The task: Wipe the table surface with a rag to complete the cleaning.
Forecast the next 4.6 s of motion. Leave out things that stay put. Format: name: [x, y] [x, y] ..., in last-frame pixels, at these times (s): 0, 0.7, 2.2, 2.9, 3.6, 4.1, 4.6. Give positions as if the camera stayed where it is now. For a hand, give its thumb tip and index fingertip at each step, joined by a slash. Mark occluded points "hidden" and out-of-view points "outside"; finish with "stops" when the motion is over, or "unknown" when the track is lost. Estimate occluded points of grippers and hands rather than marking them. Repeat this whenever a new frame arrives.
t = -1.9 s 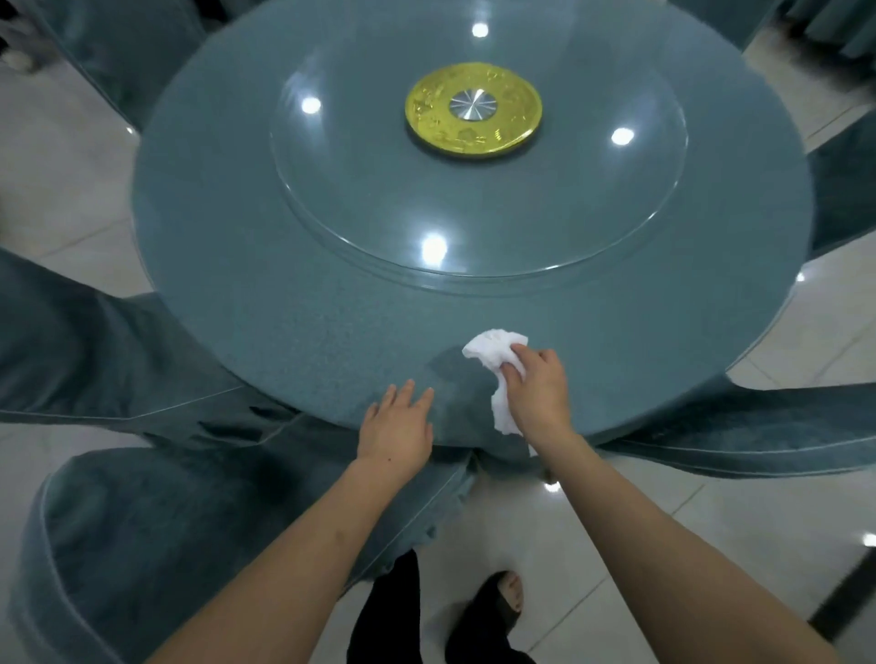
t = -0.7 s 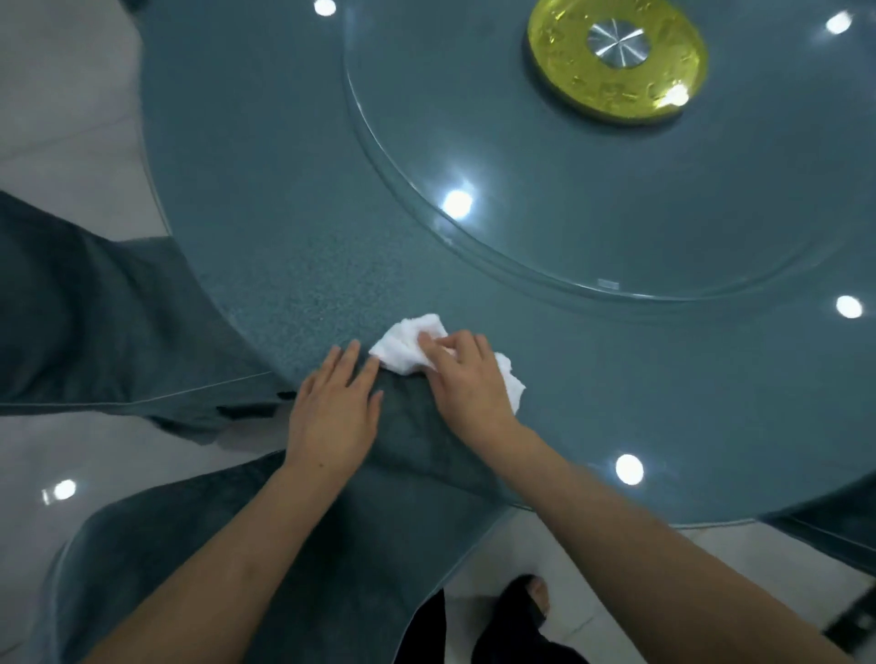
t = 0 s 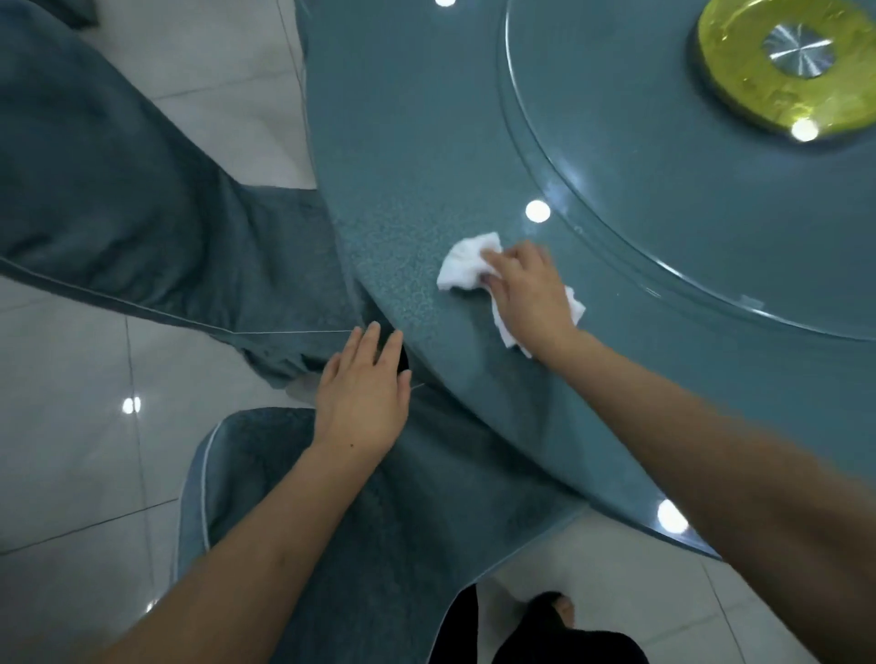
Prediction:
white rag: [500, 285] [648, 324] [683, 478] outside [844, 459] outside outside
left hand: [404, 364]/[392, 323] [451, 360]/[441, 324] [588, 434]/[588, 401] [640, 462]/[643, 426] [730, 452]/[731, 391] [733, 482]/[722, 381] [728, 477]/[720, 377]
right hand: [493, 272]/[492, 253] [651, 320]/[667, 304] [688, 489]/[690, 458] outside [850, 444]/[849, 448] outside outside

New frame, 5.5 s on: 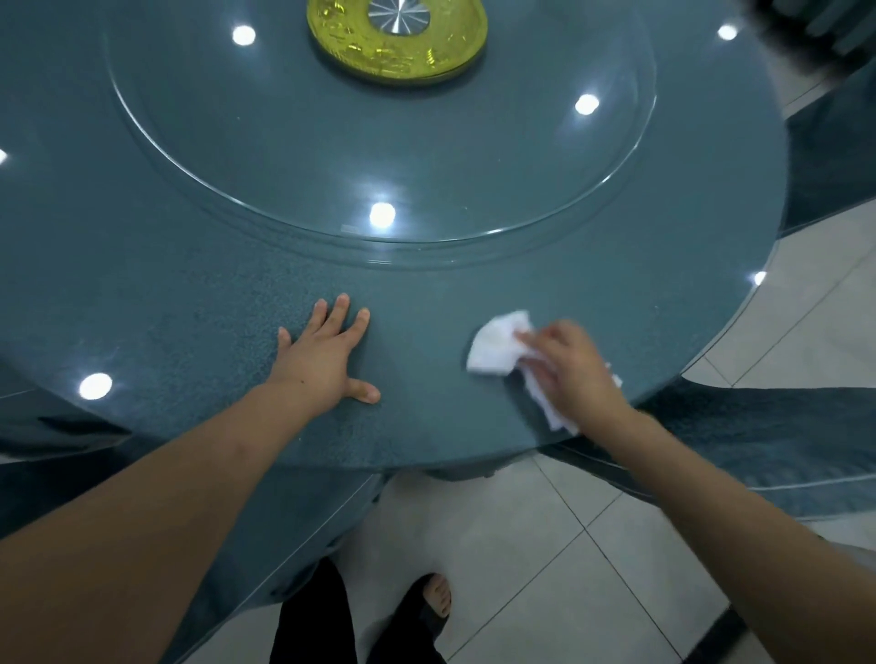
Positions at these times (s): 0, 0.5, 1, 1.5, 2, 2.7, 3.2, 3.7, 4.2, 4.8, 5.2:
white rag: [526, 361] [485, 434] [378, 463] [358, 391] [276, 452] [505, 428] [572, 373] [666, 310] [731, 239] [696, 159] [784, 250]
left hand: [377, 396]/[361, 306] [371, 391]/[361, 344] [265, 458]/[279, 418] [164, 515]/[180, 466] [134, 523]/[152, 477] [355, 469]/[371, 433] [523, 430]/[518, 396] [613, 385]/[596, 360] [669, 308]/[649, 286] [687, 304]/[650, 270] [686, 307]/[649, 271]
right hand: [525, 352]/[521, 328] [490, 439]/[481, 414] [374, 478]/[370, 449] [348, 395]/[353, 370] [280, 462]/[264, 440] [510, 435]/[505, 423] [583, 371]/[569, 354] [669, 300]/[661, 288] [740, 233]/[729, 224] [697, 151]/[680, 143] [777, 249]/[758, 253]

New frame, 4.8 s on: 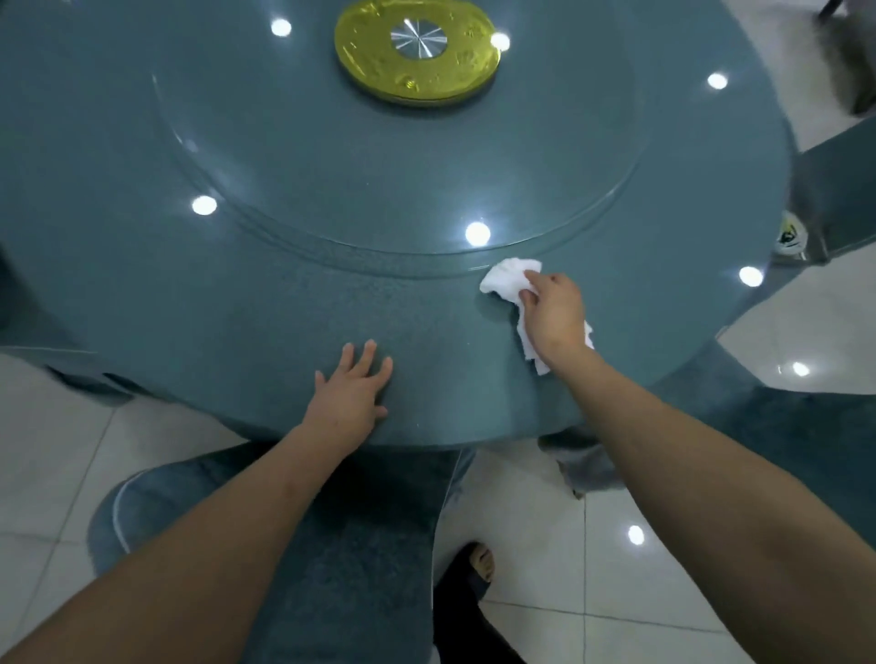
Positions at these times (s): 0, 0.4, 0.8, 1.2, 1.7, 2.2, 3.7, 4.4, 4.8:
white rag: [530, 304] [496, 433] [451, 342] [494, 415] [479, 431] [614, 296] [648, 254] [652, 305] [614, 290]
left hand: [382, 405]/[388, 355] [381, 407]/[387, 355] [381, 406]/[387, 354] [370, 401]/[388, 354] [376, 397]/[385, 356] [460, 366]/[444, 324] [497, 369]/[452, 316] stops
right hand: [529, 296]/[530, 281] [488, 426]/[472, 416] [444, 349]/[431, 334] [485, 408]/[466, 400] [473, 426]/[460, 411] [615, 291]/[615, 278] [645, 245]/[645, 246] [646, 313]/[650, 286] [614, 284]/[617, 265]

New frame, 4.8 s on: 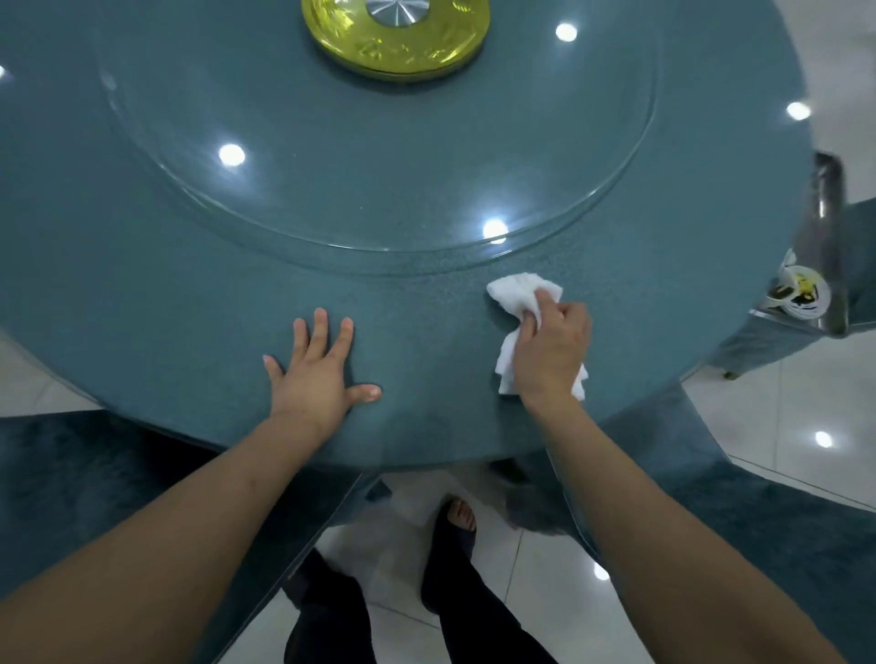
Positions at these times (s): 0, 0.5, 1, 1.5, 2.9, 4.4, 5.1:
white rag: [532, 324] [450, 295] [386, 412] [320, 440] outside outside outside
left hand: [380, 386]/[346, 317] [261, 401]/[254, 365] [228, 462]/[223, 423] [226, 523]/[213, 482] outside outside [875, 183]/[834, 178]
right hand: [532, 318]/[542, 296] [451, 289]/[454, 267] [395, 406]/[373, 386] [323, 447]/[298, 438] outside outside outside/[862, 88]

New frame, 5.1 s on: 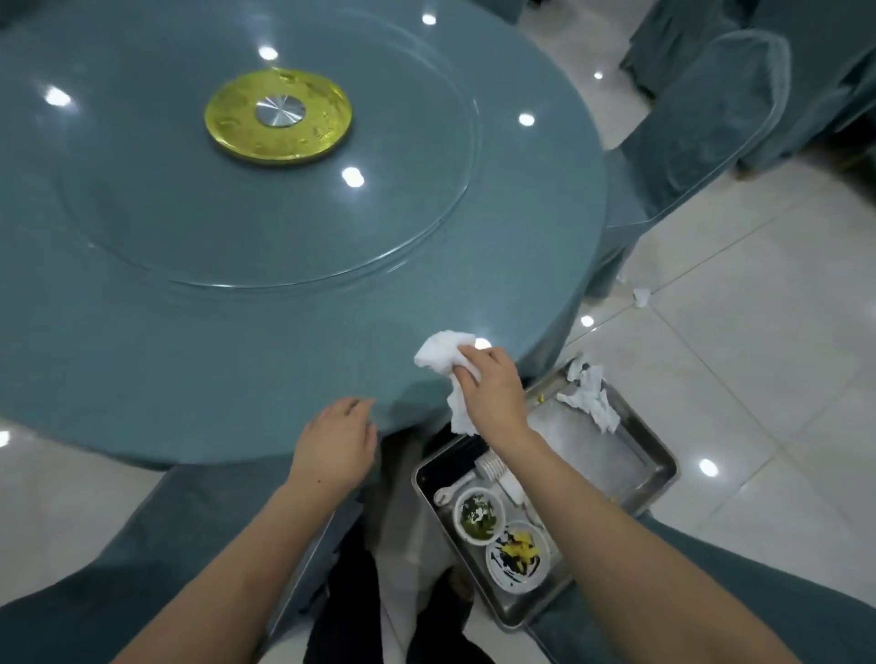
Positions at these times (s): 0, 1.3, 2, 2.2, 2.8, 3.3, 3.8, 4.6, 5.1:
white rag: [460, 370] [440, 293] [441, 336] [405, 371] [445, 331] [359, 327] [274, 361] [182, 361] [326, 459]
left hand: [369, 422]/[368, 400] [309, 365]/[286, 324] [343, 405]/[326, 356] [345, 406]/[326, 356] [297, 403]/[284, 373] [200, 408]/[192, 387] [144, 425]/[136, 406] [128, 459]/[122, 444] [212, 478]/[209, 458]
right hand: [459, 368]/[460, 351] [435, 285]/[439, 271] [437, 339]/[438, 319] [405, 371]/[399, 353] [444, 329]/[449, 315] [358, 327]/[359, 310] [277, 358]/[264, 343] [180, 365]/[160, 361] [320, 459]/[306, 454]

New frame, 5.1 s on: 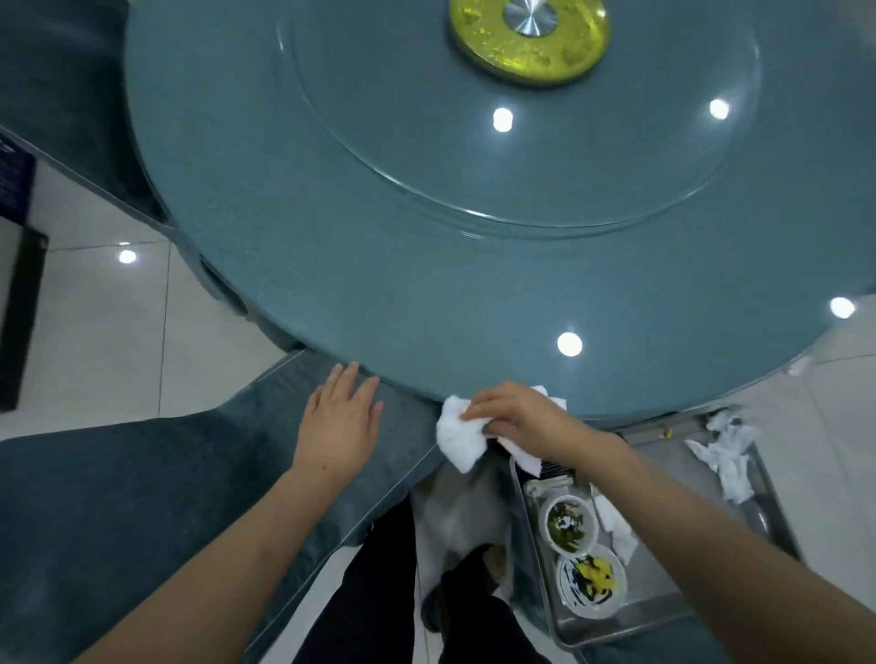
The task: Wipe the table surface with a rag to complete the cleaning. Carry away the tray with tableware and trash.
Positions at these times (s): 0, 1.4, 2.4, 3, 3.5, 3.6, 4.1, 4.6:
white rag: [489, 429] [550, 398] outside outside outside outside outside outside
left hand: [375, 400]/[370, 376] [414, 443]/[421, 409] outside outside outside outside outside outside
right hand: [483, 426]/[468, 413] [546, 394]/[542, 376] outside unknown

